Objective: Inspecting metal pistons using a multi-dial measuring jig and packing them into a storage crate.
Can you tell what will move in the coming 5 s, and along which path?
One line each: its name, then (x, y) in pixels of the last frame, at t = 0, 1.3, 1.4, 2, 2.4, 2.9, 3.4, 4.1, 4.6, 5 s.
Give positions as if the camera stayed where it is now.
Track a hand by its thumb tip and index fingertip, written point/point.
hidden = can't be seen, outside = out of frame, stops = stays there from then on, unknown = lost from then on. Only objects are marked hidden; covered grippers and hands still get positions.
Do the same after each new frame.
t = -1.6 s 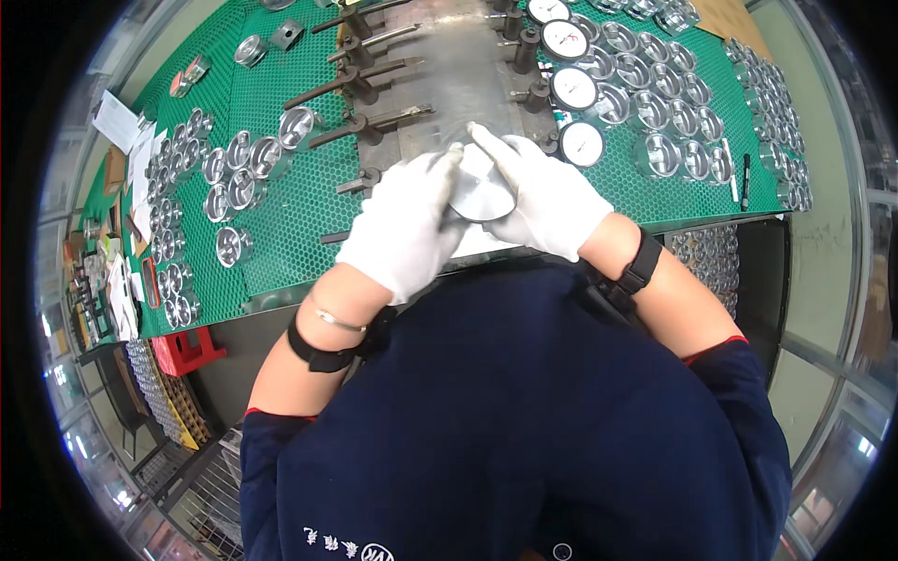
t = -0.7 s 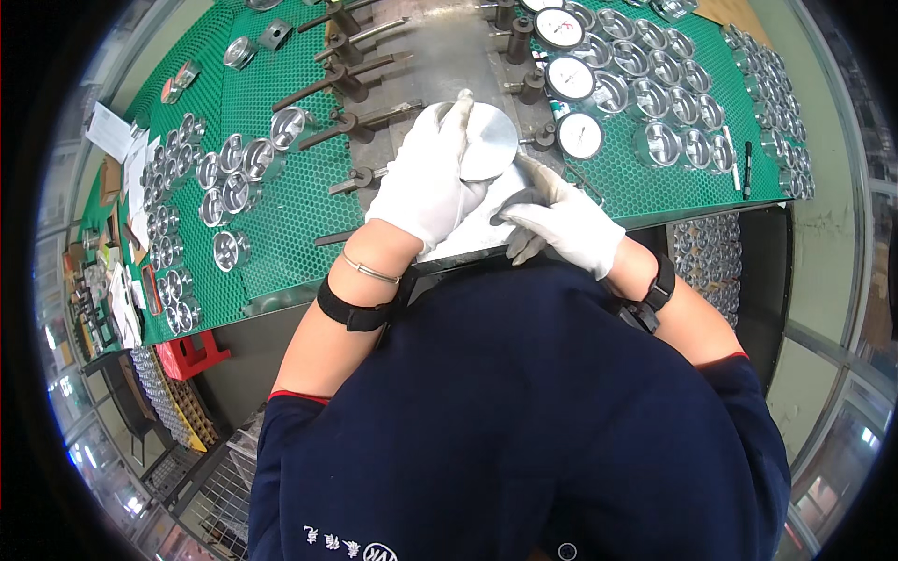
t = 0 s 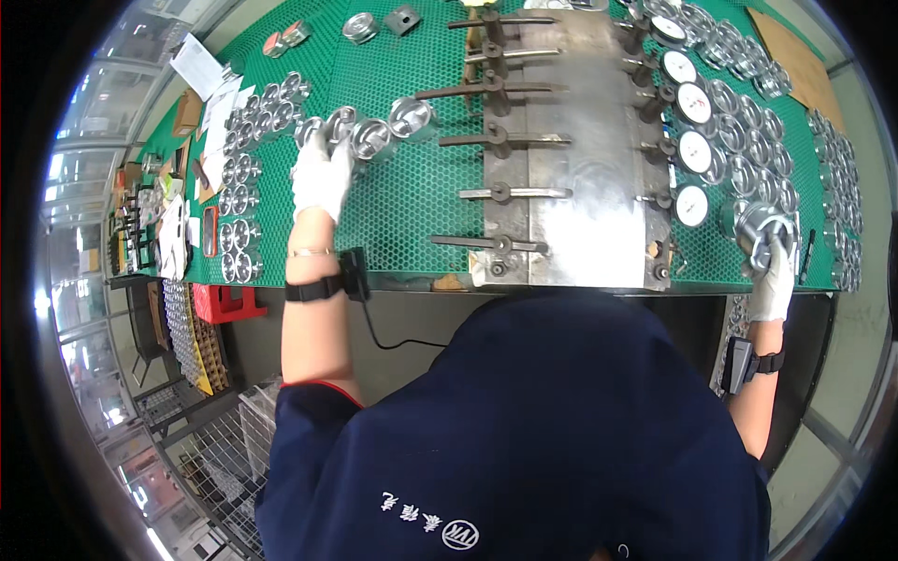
single aluminium piston: (759, 227) (712, 223) stops
bunch of four pistons: (338, 139) (403, 215) (405, 212) (417, 212) stops
black marker pen: (807, 257) (807, 257) (807, 257) (812, 260) (820, 237) (844, 292) (837, 249) (826, 222) (819, 199) (803, 169)
left hand: (350, 142)/(334, 119) (422, 226)/(410, 195) (427, 228)/(413, 196) (310, 215)/(309, 208) (692, 246)/(684, 205) (775, 306)/(774, 289) (688, 224)/(677, 232) (565, 235)/(554, 231) (574, 231)/(564, 223) (575, 232)/(564, 223)
right hand: (763, 242)/(766, 227) (758, 252)/(763, 240) (759, 258)/(765, 246) (804, 274)/(808, 272) (809, 251)/(806, 252) (816, 287)/(806, 289) (839, 234)/(834, 248) (826, 204)/(822, 218) (819, 180)/(816, 190) (803, 148)/(801, 154)

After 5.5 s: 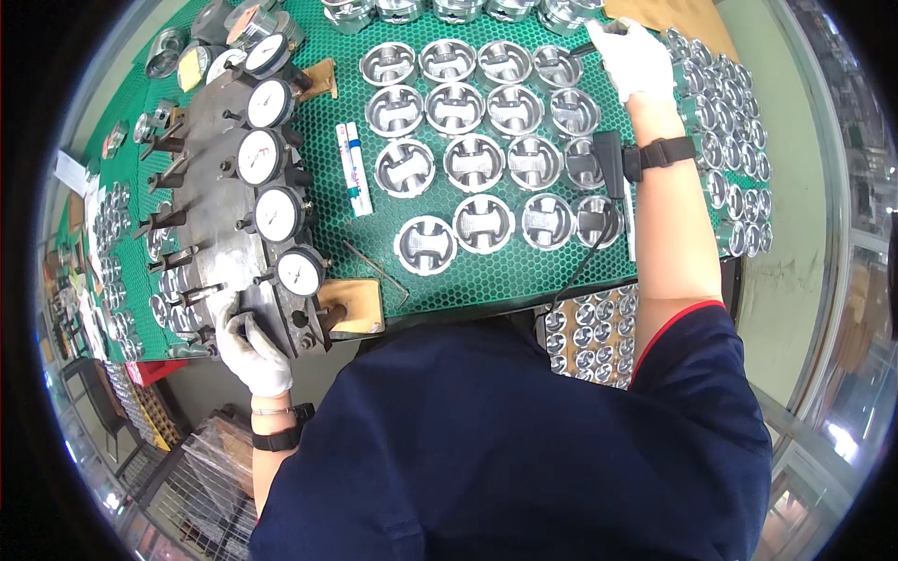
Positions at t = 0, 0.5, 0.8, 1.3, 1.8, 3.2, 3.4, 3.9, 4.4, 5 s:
black marker pen: (592, 46) (568, 18) (521, 25) (562, 70) (599, 109) (576, 206) (515, 207) (503, 170) (497, 97) (468, 49)
right hand: (588, 23)/(602, 34) outside/(583, 6) (504, 2)/(527, 4) (554, 47)/(575, 56) (601, 85)/(617, 103) (579, 184)/(592, 198) (504, 194)/(522, 199) (495, 148)/(518, 153) (487, 71)/(511, 74) (456, 19)/(484, 18)

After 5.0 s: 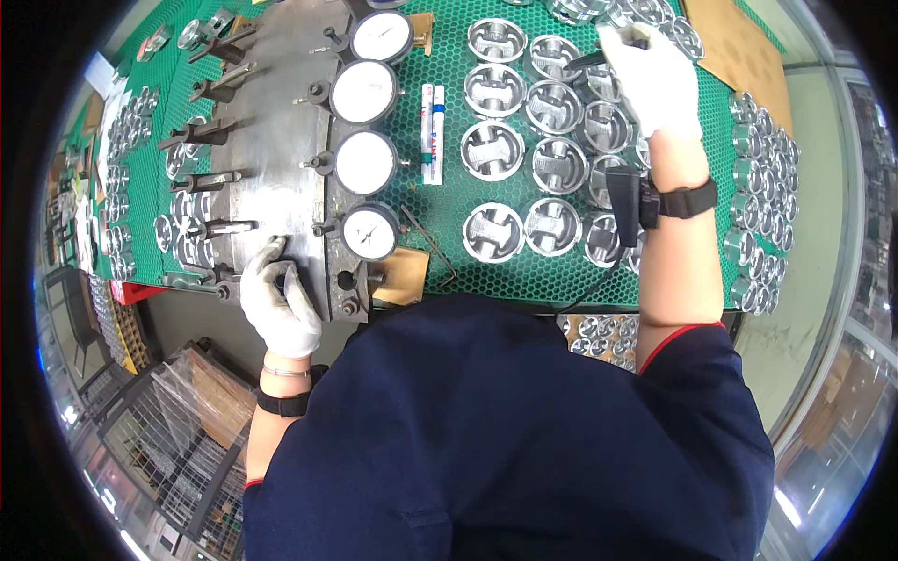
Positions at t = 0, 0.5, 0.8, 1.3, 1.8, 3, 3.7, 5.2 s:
black marker pen: (595, 59) (574, 25) (516, 22) (544, 61) (557, 67) (555, 214) (598, 289) (714, 284)
bunch of four pistons: (523, 194) (523, 194) (523, 194) (523, 194) (523, 194) (523, 194) (523, 194) (506, 173)
left hand: (283, 269)/(285, 261) (286, 276)/(288, 267) (288, 273)/(290, 265) (287, 274)/(289, 265) (287, 271)/(289, 263) (290, 266)/(289, 259) (468, 322)/(483, 293) (517, 195)/(515, 162)
right hand: (599, 29)/(616, 36) outside/(592, 8) (499, 11)/(523, 13) (535, 35)/(557, 43) (558, 39)/(578, 55) (544, 192)/(563, 203) (642, 246)/(626, 256) (618, 219)/(615, 185)

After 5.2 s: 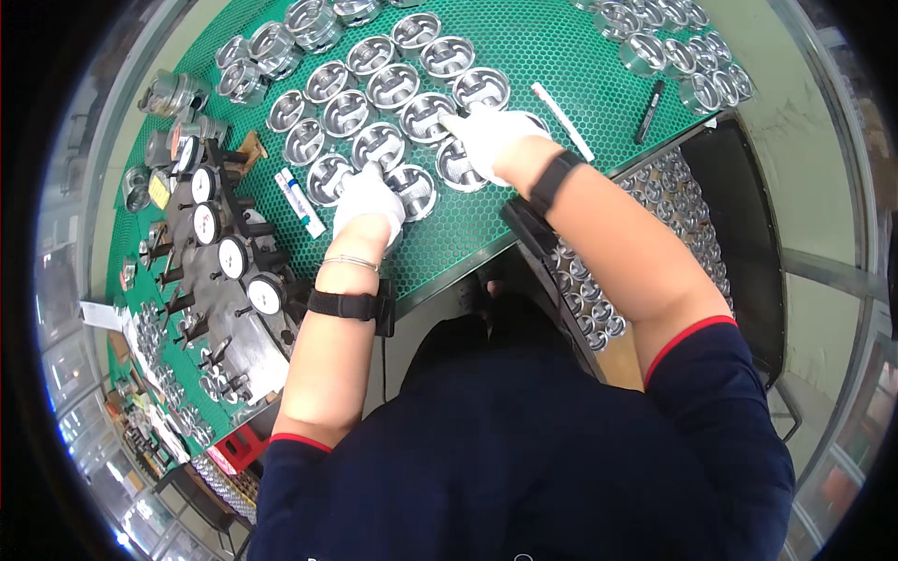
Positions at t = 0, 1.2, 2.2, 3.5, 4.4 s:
bunch of four pistons: (369, 185) (475, 255) (617, 357) hidden hidden
bunch of four pistons: (473, 128) (691, 385) (696, 336) hidden (733, 349)
bunch of four pistons: (317, 111) hidden hidden (309, 115) (341, 134)
bunch of four pistons: (406, 58) (406, 58) (406, 58) (406, 58) (657, 313)
left hand: (386, 193)/(374, 172) (461, 274)/(456, 229) (611, 362)/(611, 354) (323, 114)/(313, 99) (342, 126)/(341, 100)
right hand: (473, 139)/(453, 116) (689, 386)/(690, 379) (684, 345)/(704, 338) (517, 101)/(503, 58) (674, 338)/(680, 312)

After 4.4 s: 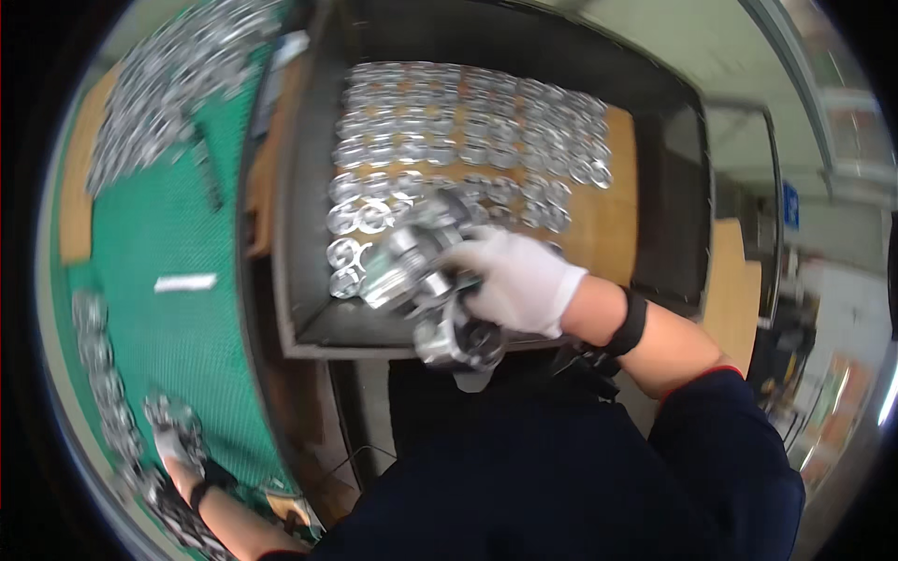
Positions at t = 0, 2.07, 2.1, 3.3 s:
bunch of four pistons: (174, 424) (596, 202) (595, 202) (633, 336)
bunch of four pistons: (442, 278) (545, 177) stops
left hand: (171, 416)/(155, 399) (567, 227)/(564, 213) (566, 227)/(564, 212) (436, 497)/(408, 486)
right hand: (470, 299)/(444, 267) (613, 197)/(626, 179) (610, 205)/(623, 185) (595, 374)/(594, 328)

